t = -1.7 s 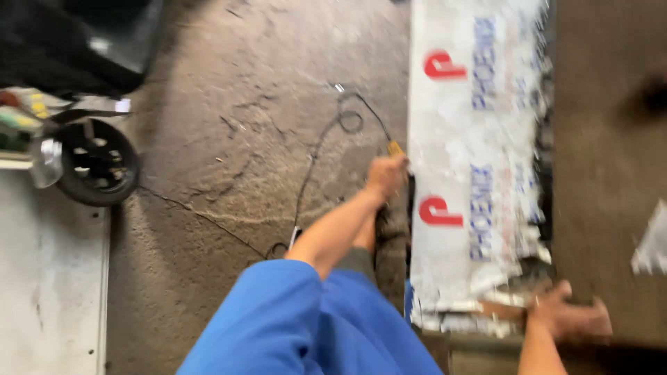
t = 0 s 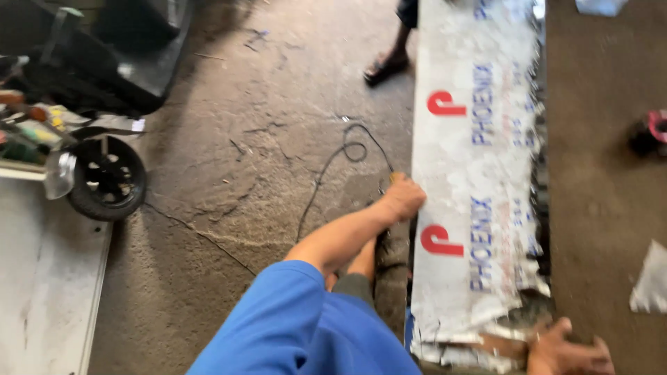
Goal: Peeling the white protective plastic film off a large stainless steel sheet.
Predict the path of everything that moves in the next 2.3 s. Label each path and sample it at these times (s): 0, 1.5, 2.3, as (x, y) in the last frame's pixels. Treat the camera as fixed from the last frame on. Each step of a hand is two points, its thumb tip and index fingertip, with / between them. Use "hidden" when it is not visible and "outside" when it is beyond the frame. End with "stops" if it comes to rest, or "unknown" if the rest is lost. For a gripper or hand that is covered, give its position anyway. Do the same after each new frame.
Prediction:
left hand: (413, 200)/(414, 205) (409, 194)/(406, 200) (411, 194)/(404, 196)

